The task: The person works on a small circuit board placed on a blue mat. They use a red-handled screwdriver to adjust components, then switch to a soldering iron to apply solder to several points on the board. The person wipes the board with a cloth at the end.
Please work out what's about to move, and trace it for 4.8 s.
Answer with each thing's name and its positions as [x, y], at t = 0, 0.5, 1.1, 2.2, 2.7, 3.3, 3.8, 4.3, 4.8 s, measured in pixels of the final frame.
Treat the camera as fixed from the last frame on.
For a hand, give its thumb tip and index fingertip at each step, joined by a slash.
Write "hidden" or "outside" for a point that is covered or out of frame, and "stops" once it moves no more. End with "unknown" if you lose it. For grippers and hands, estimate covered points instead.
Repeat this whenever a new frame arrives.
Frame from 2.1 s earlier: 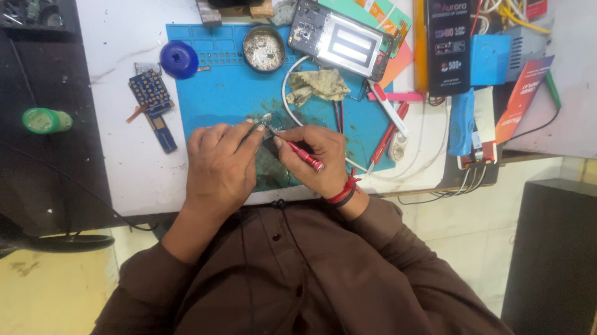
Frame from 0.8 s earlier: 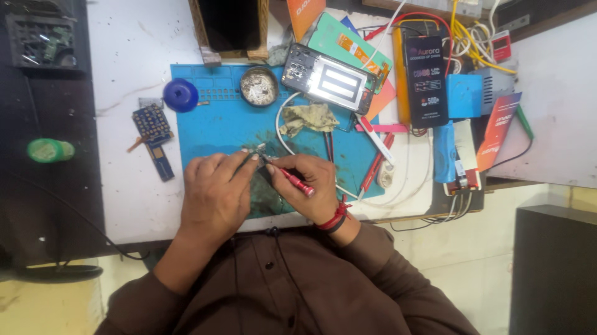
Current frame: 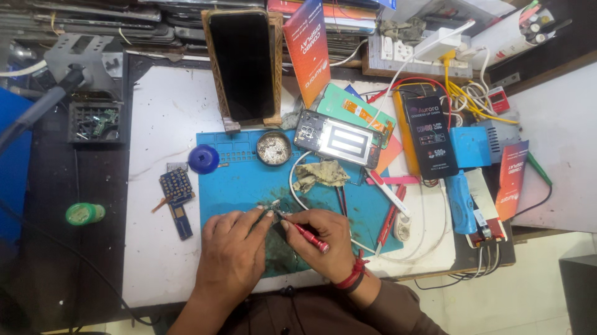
red-handled screwdriver: [306, 234] [307, 234] [306, 237] [336, 187] [267, 75] [297, 100] [283, 97] [291, 139] [253, 174]
right hand: [287, 225]/[289, 220] [286, 224]/[290, 220] [287, 227]/[290, 224] [316, 170]/[307, 167] [216, 91]/[277, 64] [259, 104]/[286, 74] [246, 116]/[280, 79] [270, 136]/[273, 127] [259, 174]/[245, 151]

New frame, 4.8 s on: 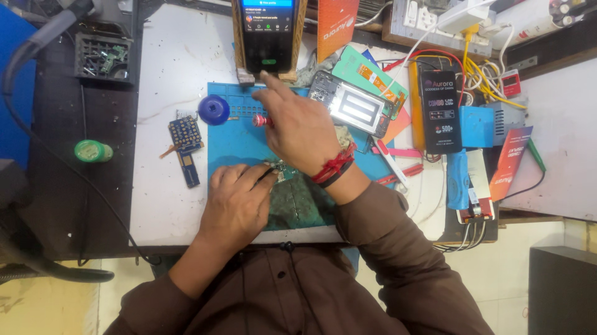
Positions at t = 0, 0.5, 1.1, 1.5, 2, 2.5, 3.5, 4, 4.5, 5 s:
red-handled screwdriver: [264, 121] [267, 123] [282, 161] [322, 198] [314, 198] [314, 198] [314, 200] [326, 206] [273, 128] [273, 131]
small green circuit board: [278, 171] [277, 173] [277, 171] [278, 169] [276, 169] [277, 169] [277, 170] [278, 171] [266, 179] [266, 179]
left hand: [267, 192]/[274, 173] [267, 193]/[275, 173] [266, 192]/[273, 173] [267, 189]/[275, 170] [267, 190]/[275, 170] [268, 189]/[274, 170] [268, 191]/[276, 171] [268, 191]/[275, 172] [243, 246]/[268, 233] [234, 293]/[250, 279]
right hand: [270, 122]/[259, 96] [278, 128]/[269, 95] [278, 151]/[271, 134] [307, 188]/[303, 180] [294, 188]/[298, 182] [294, 188]/[299, 182] [295, 188]/[298, 183] [303, 182]/[305, 191] [276, 125]/[273, 106] [273, 130]/[268, 111]

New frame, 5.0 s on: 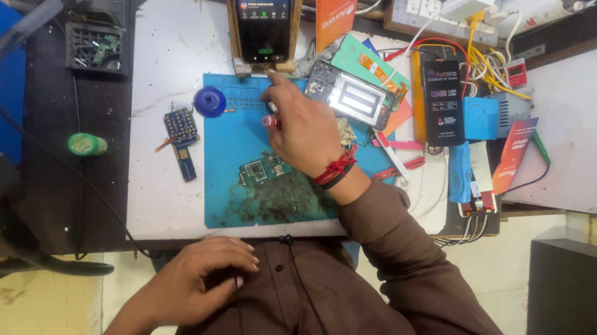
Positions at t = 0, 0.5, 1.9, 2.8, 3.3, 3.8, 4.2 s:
red-handled screwdriver: [272, 121] [261, 88] [333, 241] [311, 184] stops
left hand: [233, 284]/[249, 270] [220, 250]/[216, 230] [219, 217]/[210, 194] [272, 180]/[270, 165] [273, 179]/[275, 162] stops
right hand: [273, 120]/[268, 100] [267, 83]/[259, 47] [314, 215]/[303, 215] [289, 173]/[294, 169] stops

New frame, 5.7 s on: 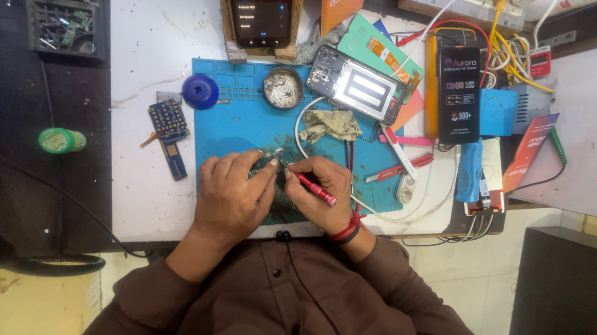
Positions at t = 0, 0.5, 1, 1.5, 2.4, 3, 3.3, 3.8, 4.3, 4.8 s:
red-handled screwdriver: [312, 186] [313, 187] [312, 186] [312, 186] [318, 105] [379, 101] [361, 141] [315, 187] stops
small green circuit board: [267, 161] [267, 161] [267, 161] [267, 161] [278, 163] [285, 165] [272, 165] [266, 164] stops
left hand: [273, 178]/[273, 161] [273, 180]/[274, 161] [273, 179]/[274, 161] [273, 180]/[274, 162] [291, 148]/[277, 106] [282, 156]/[275, 118] [269, 181]/[265, 158] [272, 184]/[269, 167] stops
right hand: [289, 172]/[294, 169] [289, 173]/[295, 171] [289, 172]/[293, 167] [290, 172]/[295, 169] [297, 97]/[302, 87] [366, 94]/[359, 88] [357, 137]/[346, 131] [295, 179]/[298, 169] [294, 183]/[295, 175] [297, 184]/[295, 174]

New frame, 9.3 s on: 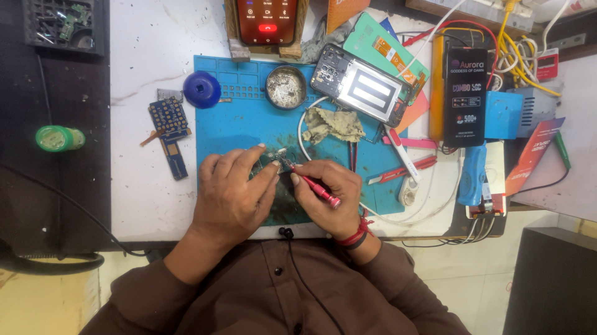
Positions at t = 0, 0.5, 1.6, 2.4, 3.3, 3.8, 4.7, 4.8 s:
red-handled screwdriver: [316, 188] [318, 190] [220, 121] stops
grey soldering iron: hidden hidden hidden [305, 166] [329, 204] [323, 203] stops
small green circuit board: [271, 159] [270, 159] [258, 180] [258, 180] [267, 160] stops
left hand: [276, 178]/[273, 163] [275, 179]/[273, 163] [220, 157]/[209, 139] [322, 248]/[338, 226] [276, 185]/[271, 166] [272, 181]/[271, 164] stops
right hand: [297, 177]/[299, 170] [298, 178]/[299, 173] [264, 169]/[279, 126] [282, 183]/[295, 166] [305, 185]/[311, 182] [299, 185]/[305, 183] stops

